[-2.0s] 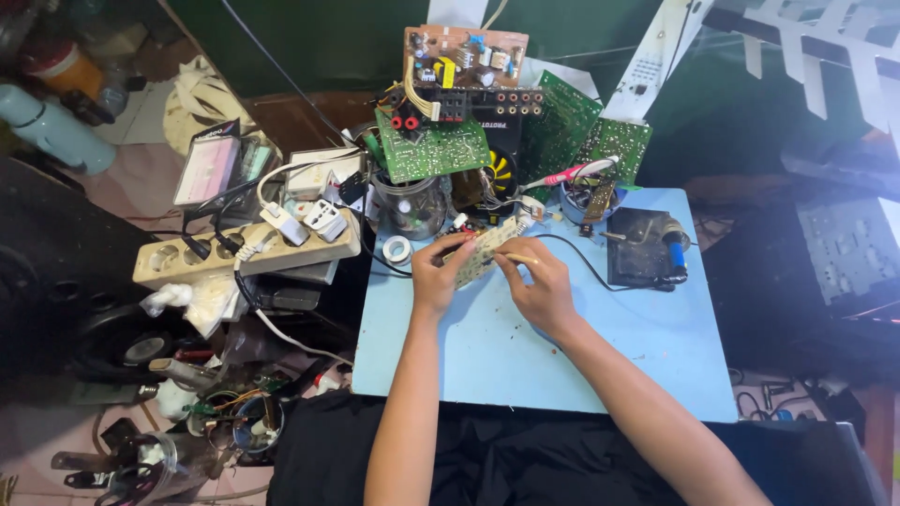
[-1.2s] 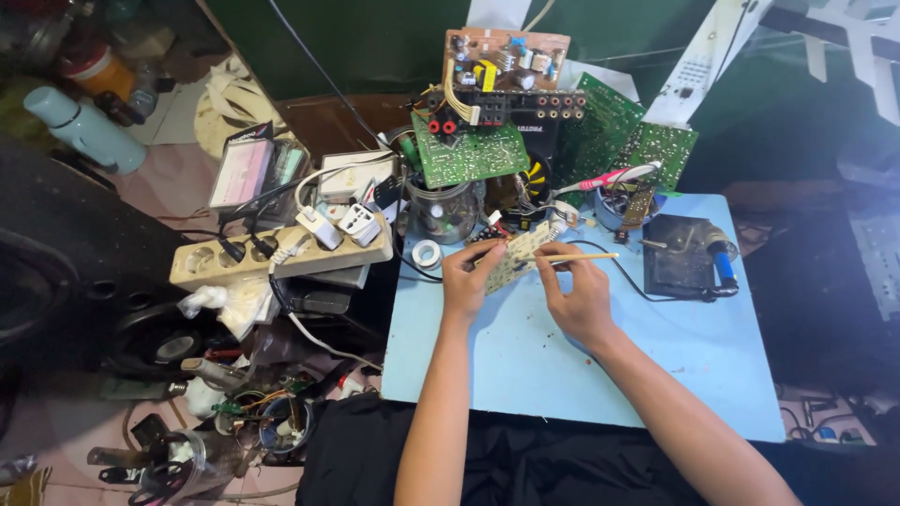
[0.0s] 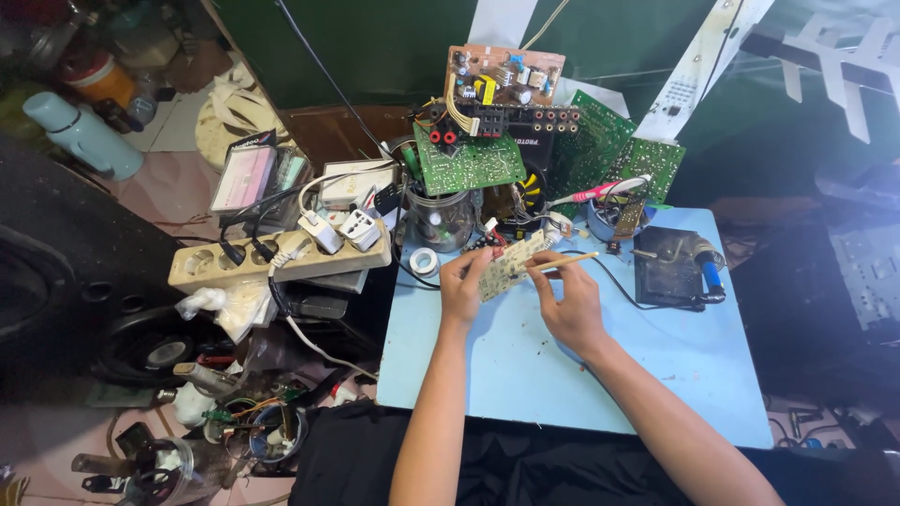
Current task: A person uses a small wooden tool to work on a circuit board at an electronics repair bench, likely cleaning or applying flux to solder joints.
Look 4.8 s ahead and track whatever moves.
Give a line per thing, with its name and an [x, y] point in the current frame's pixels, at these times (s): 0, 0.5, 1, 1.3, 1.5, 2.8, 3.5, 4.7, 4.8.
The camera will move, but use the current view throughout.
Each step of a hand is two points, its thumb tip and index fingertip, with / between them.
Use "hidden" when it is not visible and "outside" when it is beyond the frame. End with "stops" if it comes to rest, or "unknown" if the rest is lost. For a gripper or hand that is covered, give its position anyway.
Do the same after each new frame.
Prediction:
small wooden-handled brush: [551, 264] [554, 262] [548, 265] [555, 262] [558, 262] [559, 258] [573, 251] [572, 249] [585, 247]
left hand: [490, 249]/[498, 251] [509, 257]/[502, 250] stops
right hand: [530, 270]/[533, 258] [528, 271]/[532, 261] [523, 275]/[527, 268] [533, 269]/[533, 263] [535, 268]/[533, 263] [532, 269]/[532, 264] [542, 263]/[544, 258] [541, 260]/[544, 256] [554, 251]/[556, 248]

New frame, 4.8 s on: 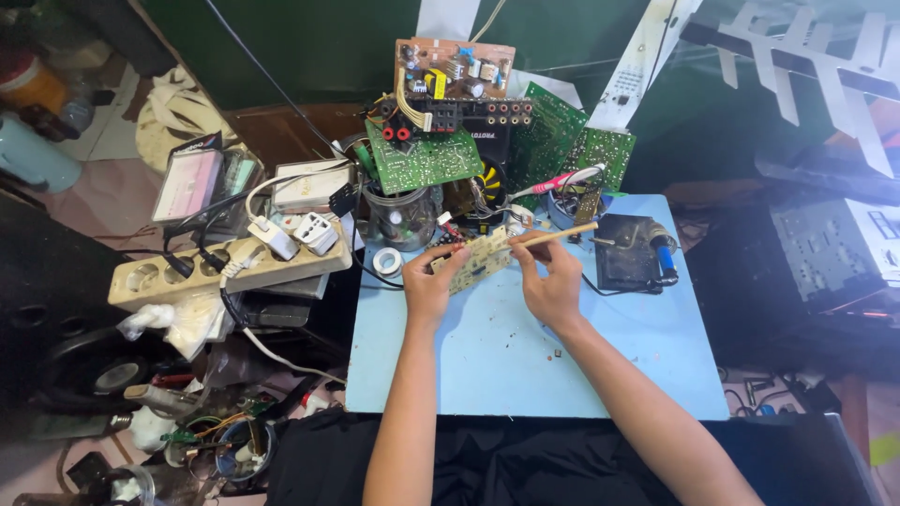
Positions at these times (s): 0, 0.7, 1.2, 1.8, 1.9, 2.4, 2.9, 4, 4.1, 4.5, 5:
small wooden-handled brush: [546, 239] [540, 251] [526, 257] [535, 236] [522, 244] [509, 251] [514, 251] [531, 242] [529, 244] [554, 239] [495, 291]
left hand: [472, 252]/[463, 247] [470, 250]/[459, 243] [468, 248]/[456, 244] [454, 243]/[442, 237] [454, 243]/[442, 237] [464, 248]/[452, 242] [461, 246]/[451, 243] [455, 252]/[447, 252] [453, 252]/[444, 250] [436, 244]/[419, 219] [448, 249]/[445, 241]
right hand: [516, 244]/[518, 241] [504, 261]/[509, 261] [508, 261]/[504, 261] [506, 252]/[514, 247] [498, 259]/[507, 254] [486, 272]/[497, 264] [488, 271]/[500, 263] [504, 254]/[518, 248] [501, 257]/[516, 251] [515, 250]/[537, 247] [487, 281]/[483, 283]

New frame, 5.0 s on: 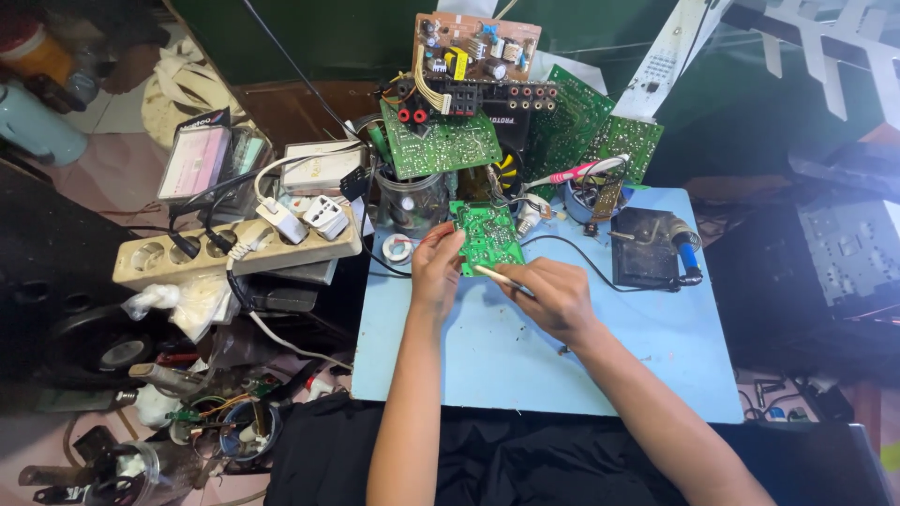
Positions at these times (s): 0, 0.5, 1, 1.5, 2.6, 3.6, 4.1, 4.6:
small green and beige circuit board: [487, 238] [486, 242] [479, 246] [480, 250] [485, 251] stops
small wooden-handled brush: [509, 282] [575, 232] [572, 238] [562, 251] [561, 257] [552, 264] [558, 258] [557, 258]
left hand: [459, 236]/[455, 228] [471, 240]/[465, 228] [462, 235]/[454, 229] [472, 236]/[465, 231] [470, 235]/[471, 233] stops
right hand: [501, 272]/[496, 275] [537, 240]/[546, 239] [542, 234]/[542, 240] [539, 243]/[530, 245] [533, 249]/[523, 250] [530, 250]/[521, 256] [539, 247]/[530, 247] [532, 246]/[528, 251]

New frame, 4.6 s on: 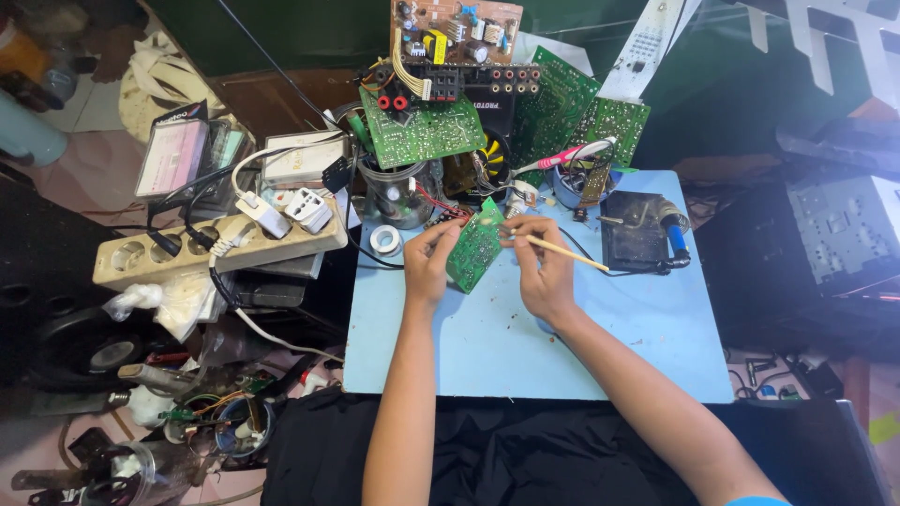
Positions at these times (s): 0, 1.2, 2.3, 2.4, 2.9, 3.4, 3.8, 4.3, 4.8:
small wooden-handled brush: [546, 245] [534, 250] [533, 267] [527, 272] [527, 272] [531, 264] [526, 268] [521, 272] [530, 264]
right hand: [520, 233]/[516, 238] [515, 239]/[506, 244] [507, 249]/[494, 264] [502, 257]/[488, 275] [507, 256]/[479, 259] [516, 245]/[488, 244] [507, 254]/[481, 256] [500, 258]/[477, 266] [517, 247]/[489, 253]

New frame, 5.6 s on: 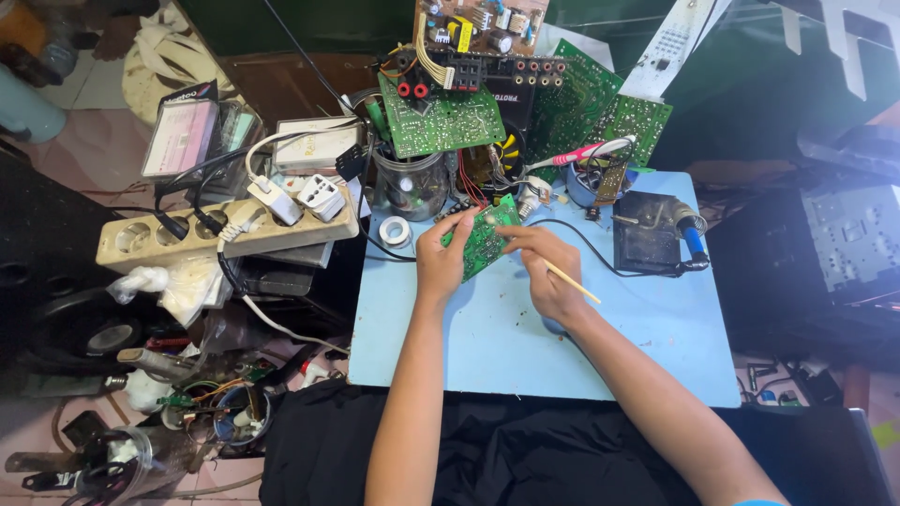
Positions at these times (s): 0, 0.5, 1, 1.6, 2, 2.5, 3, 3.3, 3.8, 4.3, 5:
small wooden-handled brush: [546, 261] [547, 262] [542, 257] [546, 251] [545, 252] [542, 248] [534, 257] [550, 244] [546, 245] stops
right hand: [529, 246]/[503, 252] [530, 248]/[503, 255] [524, 245]/[504, 246] [519, 233]/[519, 233] [517, 235]/[514, 233] [505, 242]/[507, 238] [493, 248]/[495, 244] [518, 230]/[515, 231] [518, 231]/[515, 227] [511, 237]/[509, 234] [507, 239]/[505, 230]

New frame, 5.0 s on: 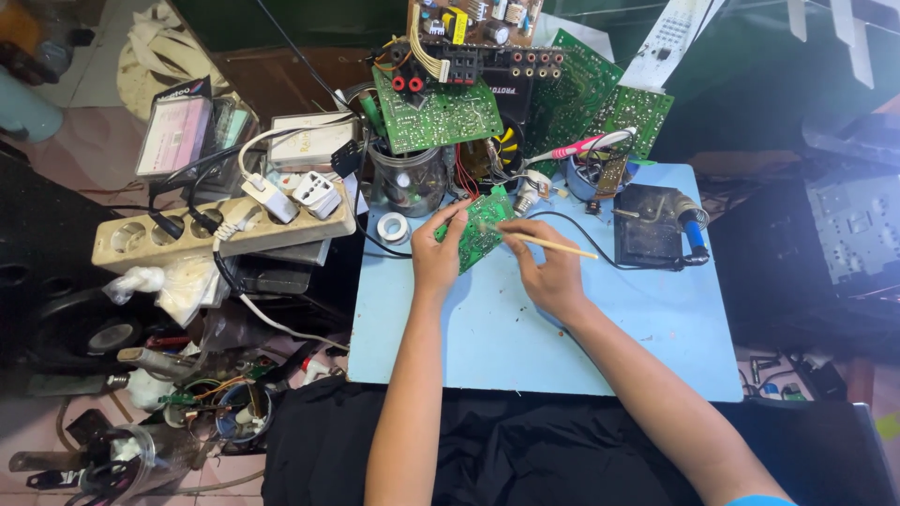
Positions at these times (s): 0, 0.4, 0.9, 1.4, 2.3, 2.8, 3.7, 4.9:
right hand: [505, 234]/[503, 225] [519, 225]/[520, 214] [508, 234]/[514, 229] [514, 229]/[519, 228] [507, 236]/[509, 232] [500, 238]/[502, 236] stops

